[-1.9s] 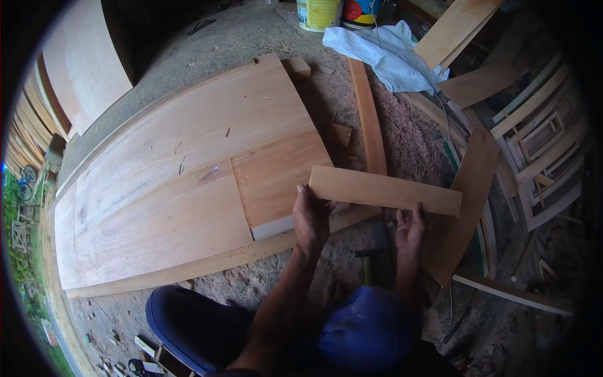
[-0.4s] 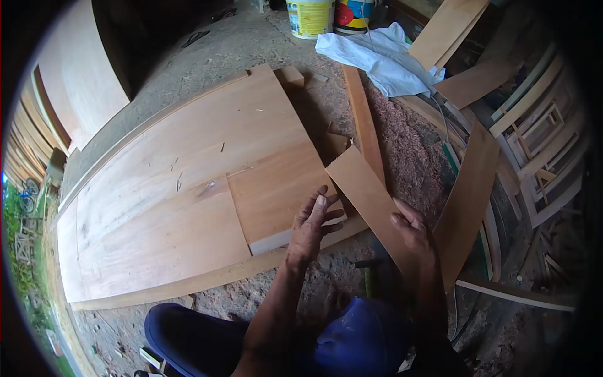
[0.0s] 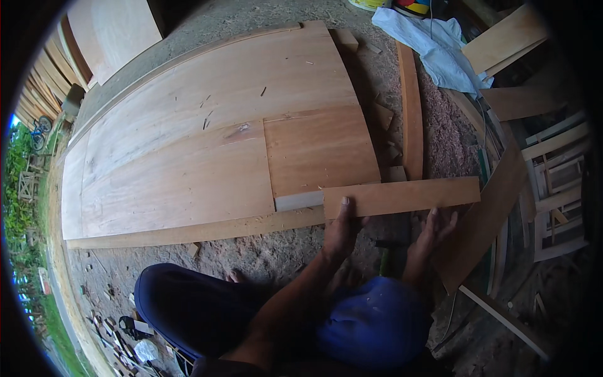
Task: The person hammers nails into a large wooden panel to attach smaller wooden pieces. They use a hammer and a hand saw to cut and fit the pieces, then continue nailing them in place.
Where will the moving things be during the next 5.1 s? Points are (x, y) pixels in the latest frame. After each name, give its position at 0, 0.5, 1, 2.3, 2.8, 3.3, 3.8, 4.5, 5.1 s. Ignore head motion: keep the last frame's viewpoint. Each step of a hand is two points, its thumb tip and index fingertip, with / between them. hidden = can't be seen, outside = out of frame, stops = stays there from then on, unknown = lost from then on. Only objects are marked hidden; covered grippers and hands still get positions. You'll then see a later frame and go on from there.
narrow plywood strip: (403, 197) (445, 104) (439, 114) (397, 201) (365, 195) (357, 199) (361, 197) (367, 190) (368, 198)
left hand: (347, 198)/(352, 193) (327, 200)/(344, 206) (313, 183)/(329, 185) (319, 212)/(343, 213) (337, 219)/(344, 232) (345, 193)/(335, 166) (341, 221)/(348, 183) (328, 214)/(341, 179) (331, 218)/(341, 183)
right hand: (436, 208)/(442, 202) (403, 132)/(410, 113) (388, 129)/(394, 114) (398, 192)/(396, 183) (369, 198)/(376, 194) (357, 202)/(362, 195) (356, 205)/(353, 200) (415, 289)/(419, 286) (411, 272)/(413, 269)

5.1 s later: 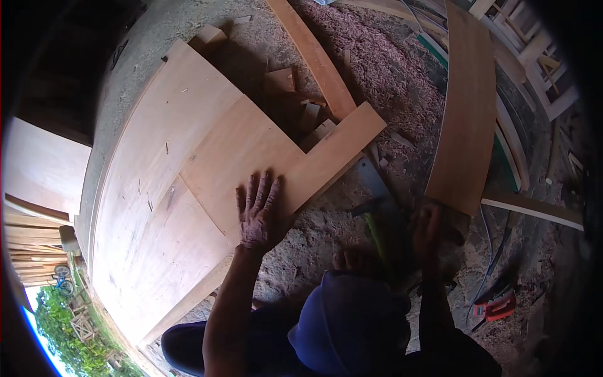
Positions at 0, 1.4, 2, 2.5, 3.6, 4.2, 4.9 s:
narrow plywood strip: (316, 172) (319, 173) (300, 186) (309, 197) (310, 214) (310, 214) (322, 206)
large wooden panel: (158, 205) (158, 205) (156, 211) (163, 213) (162, 218) stops
green carpenter pencil: hidden hidden (248, 85) (261, 90) hidden hidden hidden
left hand: (292, 213)/(277, 177) (297, 215)/(281, 179) (300, 216)/(284, 179) (307, 226)/(290, 186) (297, 216)/(288, 189) (300, 212)/(275, 185) (301, 214)/(270, 188)
right hand: (415, 215)/(417, 209) (408, 210)/(409, 196) (247, 91)/(261, 91) (247, 99)/(261, 90) (329, 262)/(326, 258) (324, 249)/(319, 244) (323, 229)/(318, 219)

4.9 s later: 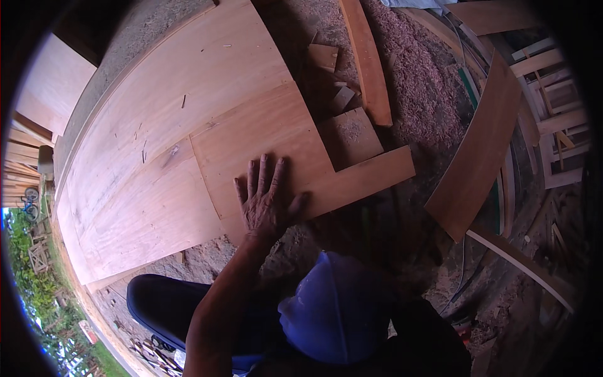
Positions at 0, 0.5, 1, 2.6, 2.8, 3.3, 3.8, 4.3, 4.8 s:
narrow plywood strip: (328, 193) (327, 193) (328, 193) (339, 184) (337, 188) (332, 190) stops
green carpenter pencil: hidden hidden hidden (348, 207) (343, 209) (331, 215) (318, 221) hidden hidden
left hand: (305, 196)/(280, 160) (303, 196)/(275, 158) (302, 196)/(277, 158) (308, 207)/(322, 180) (309, 221)/(324, 181) (309, 208)/(323, 181) (309, 209)/(323, 181) (309, 220)/(322, 181) (305, 215)/(319, 179)
right hand: (317, 215)/(314, 204) (329, 208)/(326, 199) (338, 208)/(337, 198) (338, 214)/(338, 204) (338, 204)/(340, 187) (323, 207)/(321, 194) (314, 222)/(313, 209) (341, 197)/(338, 184) (347, 194)/(344, 181)

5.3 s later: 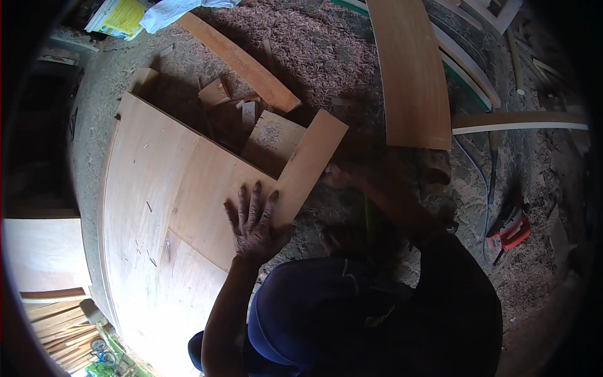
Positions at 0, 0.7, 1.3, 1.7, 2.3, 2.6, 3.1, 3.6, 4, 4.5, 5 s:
narrow plywood strip: (290, 193) (252, 159) (212, 141) (237, 152) (222, 137) (222, 138) (225, 141) (221, 140) (220, 140) (218, 140) (224, 134)
hand saw: hidden hidden (428, 193) (414, 208) (349, 75) (226, 102) (189, 129) (190, 133) (190, 133) (204, 135) (198, 127)
left hand: (288, 229)/(274, 193) (241, 183)/(241, 164) (194, 161)/(199, 153) (212, 142)/(213, 131) (189, 136)/(171, 132) (179, 126)/(159, 121) (169, 113)/(162, 110) stops
right hand: (315, 180)/(304, 174) (419, 184)/(423, 167) (442, 239)/(443, 224) (487, 223)/(486, 209) (433, 164)/(446, 125) (301, 158)/(288, 141) (236, 175)/(233, 140) (232, 173)/(233, 144) (233, 173)/(234, 145) (255, 178)/(251, 154) (248, 164)/(243, 133)

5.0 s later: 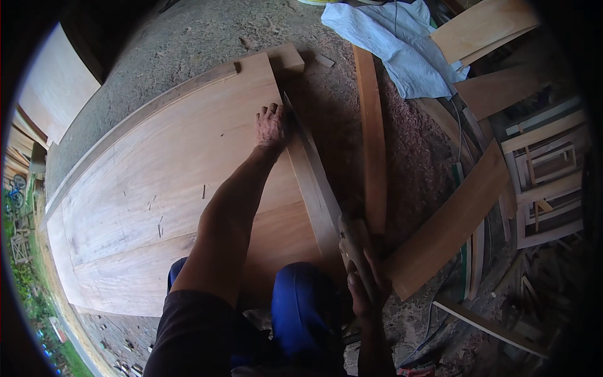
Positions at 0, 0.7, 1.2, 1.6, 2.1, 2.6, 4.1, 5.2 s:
hand saw: (333, 205) (325, 201) (325, 190) (337, 209) (335, 215) (324, 186) (337, 229) (336, 229)
left hand: (288, 119)/(284, 114) (288, 125)/(285, 117) (289, 123)/(285, 118) (287, 119)/(284, 108) (295, 140)/(284, 116) stops
right hand: (353, 277)/(364, 253) (345, 275)/(358, 253) (343, 264)/(354, 244) (358, 284)/(366, 264) (351, 290)/(364, 268) (343, 258)/(356, 235) (350, 290)/(365, 267) (345, 295)/(361, 276)

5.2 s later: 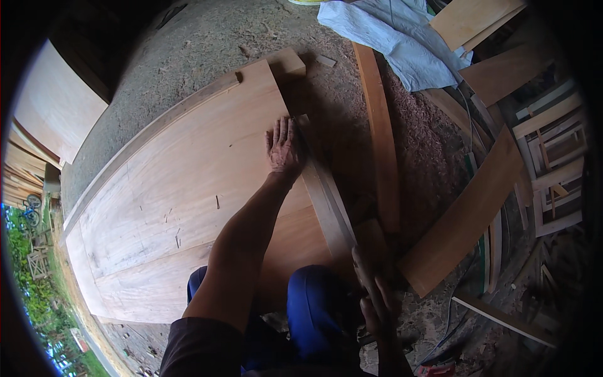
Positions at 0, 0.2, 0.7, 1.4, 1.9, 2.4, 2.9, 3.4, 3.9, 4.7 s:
narrow plywood strip: (322, 193) (315, 193) (323, 199) (322, 201) (327, 199) (325, 201) (326, 199) (325, 198) (325, 199) (336, 174)
hand saw: (347, 231) (333, 214) (346, 230) (339, 214) (353, 239) (340, 224) (344, 224) (357, 251) (369, 275) (428, 137)
left hand: (300, 141)/(291, 119) (295, 139)/(285, 117) (316, 184)/(301, 155) (316, 184)/(300, 155) (318, 185)/(303, 156) (320, 198)/(307, 170) (320, 203)/(308, 175) (321, 203)/(309, 174) (320, 202)/(309, 174) (351, 194)/(350, 167)
right hand: (359, 296)/(374, 276) (350, 287)/(364, 265) (361, 292)/(370, 273) (358, 284)/(368, 264) (366, 301)/(377, 282) (358, 279)/(370, 255) (363, 287)/(373, 268) (371, 309)/(382, 289) (378, 326)/(387, 311) (407, 308)/(416, 300)

